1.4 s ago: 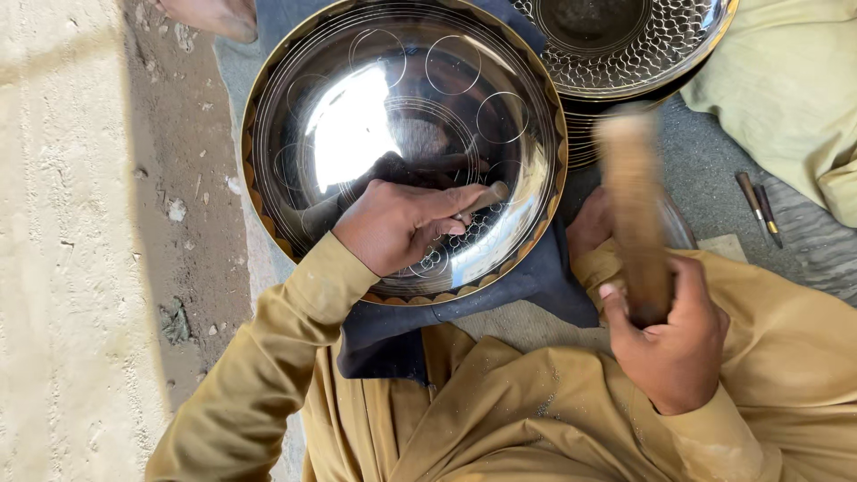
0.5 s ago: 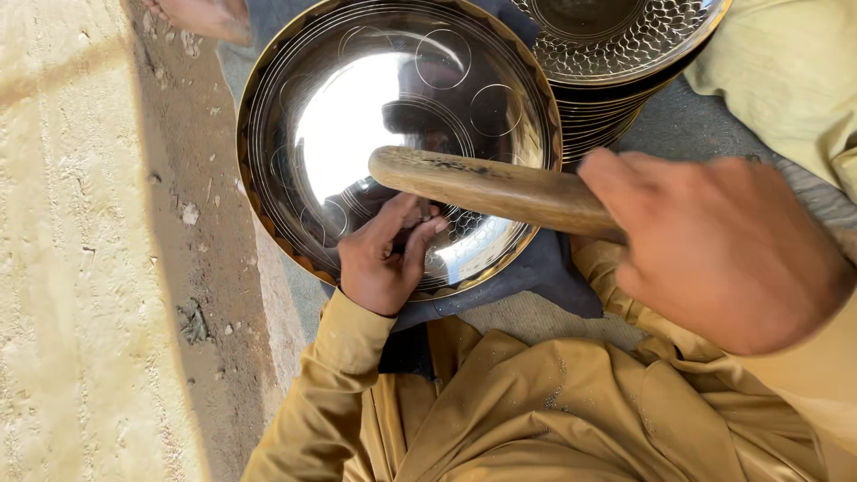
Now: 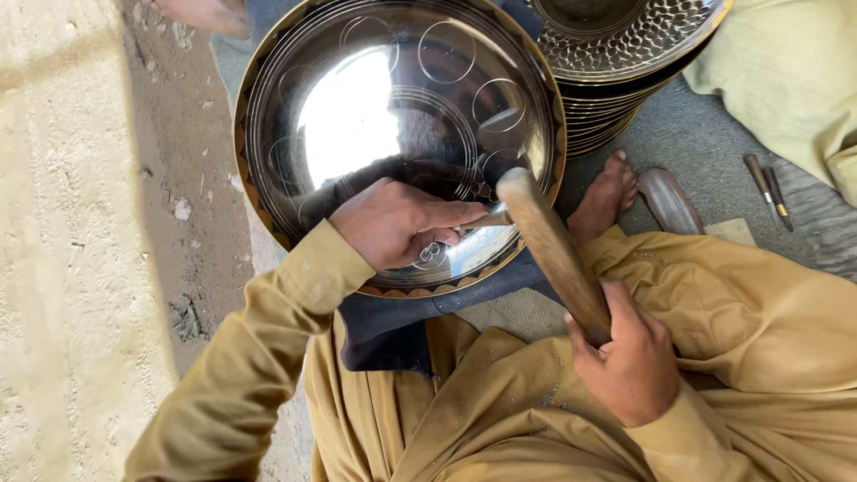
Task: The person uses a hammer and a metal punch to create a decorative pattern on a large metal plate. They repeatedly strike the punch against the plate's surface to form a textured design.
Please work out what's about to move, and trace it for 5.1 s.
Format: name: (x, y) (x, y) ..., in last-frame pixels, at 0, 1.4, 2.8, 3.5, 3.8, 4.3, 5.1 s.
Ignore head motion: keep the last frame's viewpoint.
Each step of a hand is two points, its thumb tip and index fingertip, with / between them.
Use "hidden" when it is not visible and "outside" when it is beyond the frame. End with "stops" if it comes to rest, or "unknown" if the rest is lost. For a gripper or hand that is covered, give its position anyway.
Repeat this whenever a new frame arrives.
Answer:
wooden mallet stick: (562, 261) (544, 188) (541, 227) (498, 182) (545, 231) (555, 238) (565, 182)
metal punch: (482, 218) (397, 212) (434, 213) (367, 220) (419, 220) (441, 216) (412, 211)
left hand: (427, 235)/(484, 212) (422, 225)/(396, 190) (422, 233)/(432, 190) (401, 232)/(379, 215) (419, 239)/(420, 197) (430, 242)/(442, 202) (409, 233)/(412, 189)
right hand: (567, 320)/(587, 288) (588, 228)/(575, 175) (582, 279)/(587, 231) (543, 184)/(524, 161) (596, 277)/(580, 202) (595, 299)/(598, 252) (590, 254)/(616, 205)

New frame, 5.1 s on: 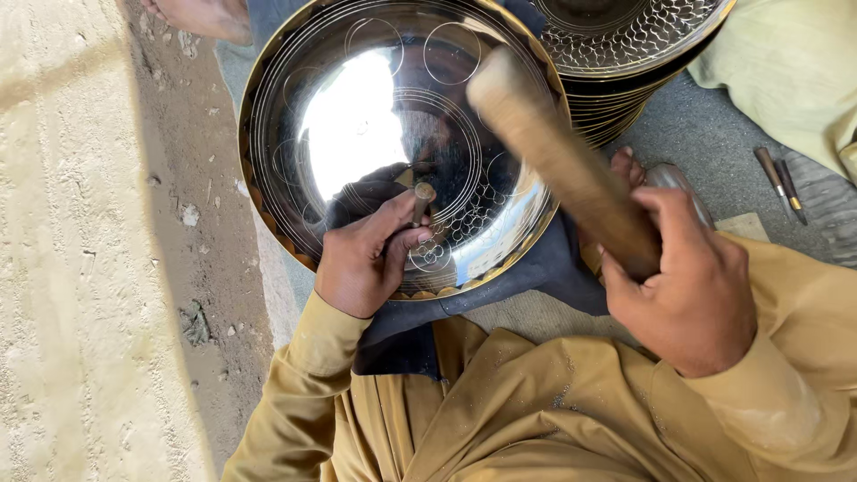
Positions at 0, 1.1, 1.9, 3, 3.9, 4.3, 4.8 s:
wooden mallet stick: (578, 174) (581, 139) (550, 235) (532, 172) (536, 129) (602, 166) (570, 153)
metal punch: (420, 208) (373, 222) (422, 220) (379, 220) (381, 226) (381, 229) (421, 213)
left hand: (418, 231)/(421, 186) (398, 228)/(372, 215) (426, 242)/(428, 199) (402, 238)/(382, 209) (392, 247)/(345, 226) (416, 240)/(389, 223) (429, 248)/(431, 206)
right hand: (606, 248)/(633, 196) (516, 158)/(514, 128) (592, 287)/(589, 225) (563, 195)/(526, 137) (410, 224)/(424, 173) (528, 174)/(527, 141) (607, 236)/(631, 187)

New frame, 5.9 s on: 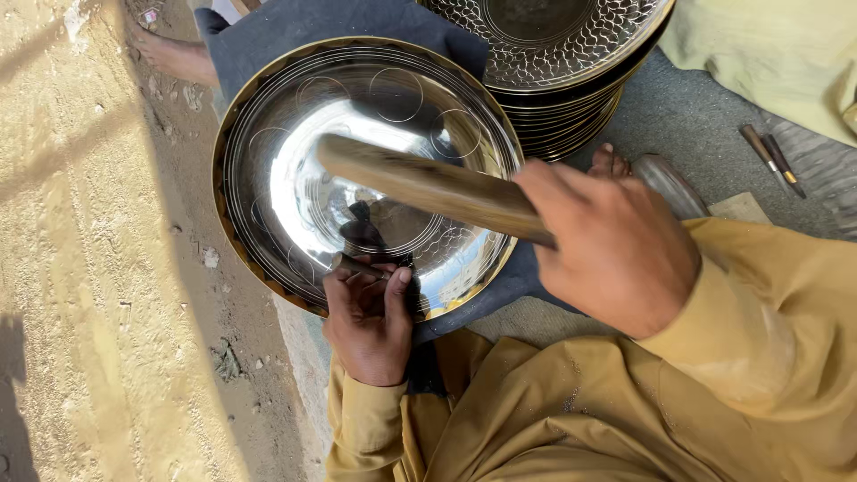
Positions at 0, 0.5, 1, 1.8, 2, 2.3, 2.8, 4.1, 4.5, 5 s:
wooden mallet stick: (482, 201) (554, 182) (535, 241) (590, 258) (558, 285) (582, 250) (634, 287) (542, 173) (542, 212) (585, 232)
metal punch: (362, 268) (374, 267) (426, 253) (452, 259) (457, 262) (429, 244) (475, 272) (375, 266) (405, 251) (439, 245)
left hand: (402, 272)/(369, 267) (405, 278)/(377, 262) (428, 283)/(432, 238) (437, 286)/(462, 243) (425, 284)/(463, 245) (431, 273)/(438, 223) (452, 292)/(484, 259) (412, 271)/(384, 267) (418, 274)/(406, 239) (444, 280)/(443, 234)
right hand: (537, 237)/(523, 190) (502, 192)/(477, 168) (589, 289)/(588, 240) (585, 316)/(617, 304) (584, 323)/(607, 309) (577, 314)/(607, 283) (589, 337)/(609, 302) (486, 193)/(466, 146) (600, 230)/(562, 181) (599, 307)/(619, 269)

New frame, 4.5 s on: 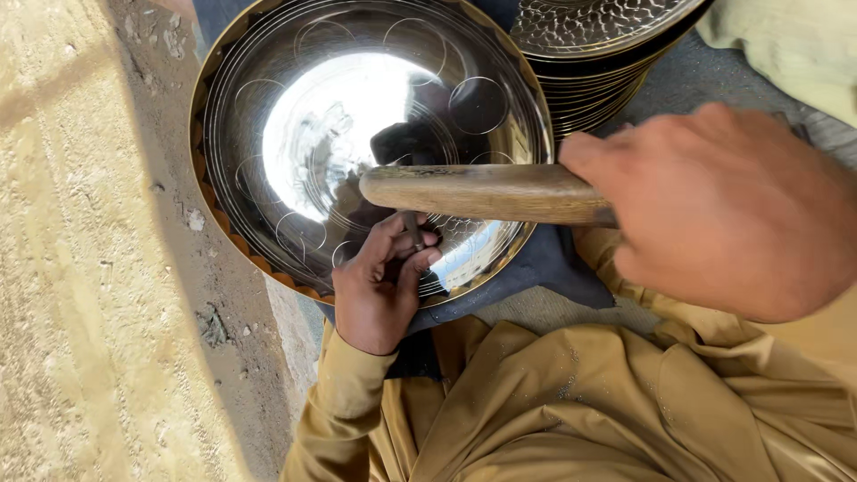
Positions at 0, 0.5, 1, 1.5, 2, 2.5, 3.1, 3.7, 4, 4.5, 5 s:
wooden mallet stick: (569, 195) (608, 219) (603, 275) (566, 199) (522, 131) (527, 158) (649, 262) (583, 133) (555, 194) (461, 202) (576, 150)
metal punch: (412, 230) (451, 226) (503, 257) (419, 229) (371, 246) (401, 225) (494, 236) (432, 223) (406, 236) (372, 258) (375, 258)
left hand: (426, 256)/(414, 218) (454, 264)/(456, 215) (452, 267)/(499, 243) (426, 252)/(414, 214) (415, 251)/(385, 250) (431, 249)/(412, 217) (456, 257)/(499, 220) (434, 247)/(430, 209) (421, 252)/(402, 227) (413, 256)/(378, 248) (414, 249)/(384, 248)
right hand: (633, 220)/(595, 163) (617, 300)/(642, 260) (614, 323)/(638, 298) (619, 223)/(606, 176) (554, 146)/(522, 94) (626, 205)/(587, 151) (626, 306)/(668, 281) (631, 237)/(630, 168) (614, 222)/(565, 156) (456, 213)/(452, 171) (468, 179)/(470, 128)

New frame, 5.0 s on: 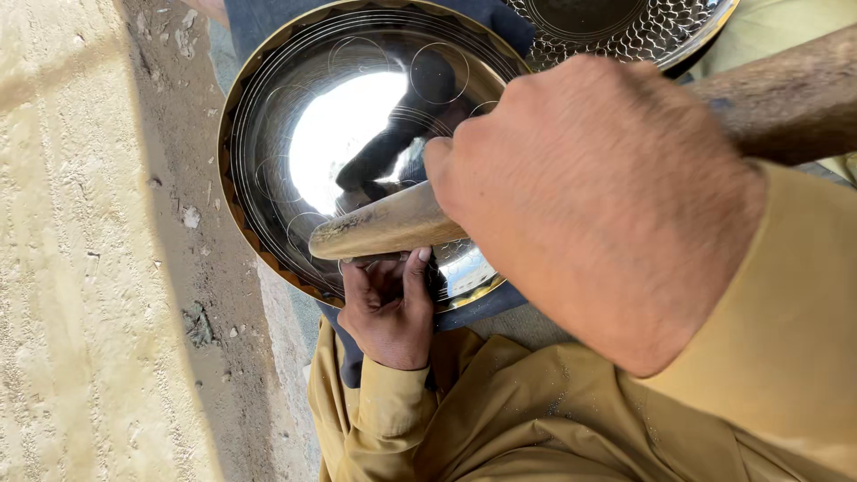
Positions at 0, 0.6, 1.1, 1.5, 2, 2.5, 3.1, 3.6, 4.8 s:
wooden mallet stick: (583, 163) (577, 214) (594, 243) (559, 207) (452, 205) (509, 151) (582, 172) (538, 70) (655, 267)
metal punch: (379, 260) (462, 227) (472, 226) (421, 226) (367, 268) (350, 268) (326, 270) (346, 280) (523, 240)
large shiny gold-rimmed metal plate: (384, 158) (384, 158) (384, 158) (384, 158) (384, 158) (384, 158) (384, 158) (379, 200) (388, 165)
left hand: (417, 252)/(388, 251) (448, 249)/(471, 207) (435, 250)/(471, 214) (421, 244)/(419, 216) (404, 259)/(366, 244) (394, 261)/(353, 251) (379, 255)/(330, 235) (384, 311)/(350, 253) (480, 255)/(523, 229)
right hand: (482, 185)/(486, 138) (609, 284)/(629, 235) (617, 289)/(639, 255) (628, 248)/(605, 185) (429, 214)/(450, 186) (423, 253)/(446, 218) (552, 193)/(543, 144) (545, 179)/(566, 137) (607, 301)/(646, 294)

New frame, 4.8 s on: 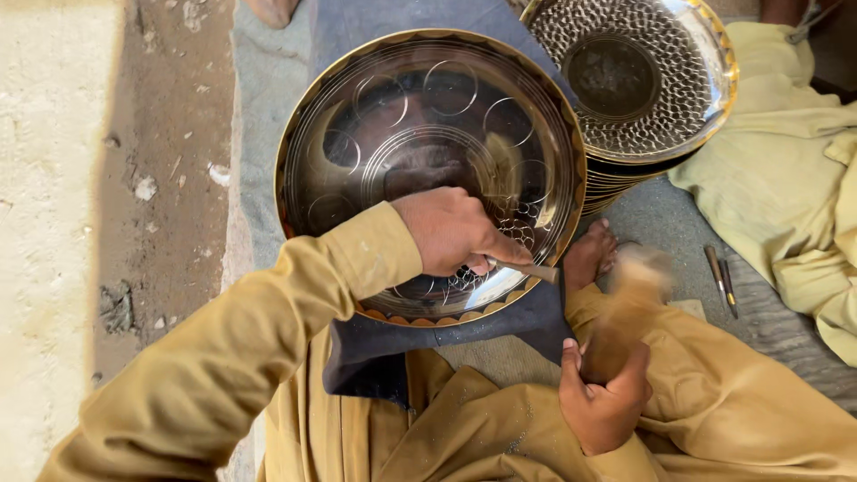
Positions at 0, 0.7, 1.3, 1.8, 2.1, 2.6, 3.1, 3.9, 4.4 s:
wooden mallet stick: (623, 319) (581, 235) (593, 236) (590, 309) (596, 332) (595, 251) (597, 243) (575, 277) (553, 295)
metal punch: (528, 269) (475, 226) (510, 235) (515, 265) (513, 280) (480, 237) (411, 242) (473, 242) (498, 255)
left hand: (485, 273)/(530, 259) (466, 251)/(471, 213) (491, 261)/(518, 219) (459, 251)/(519, 251) (476, 276)/(519, 270) (453, 250)/(480, 220) (430, 248)/(422, 227) (459, 259)/(486, 218) (453, 263)/(503, 250)
right hand: (577, 341)/(611, 341) (635, 298)/(634, 240) (632, 308)/(649, 255) (563, 346)/(594, 333) (554, 337)/(587, 338) (606, 330)/(630, 292) (588, 250)/(584, 216) (616, 340)/(620, 287) (553, 341)/(579, 313)

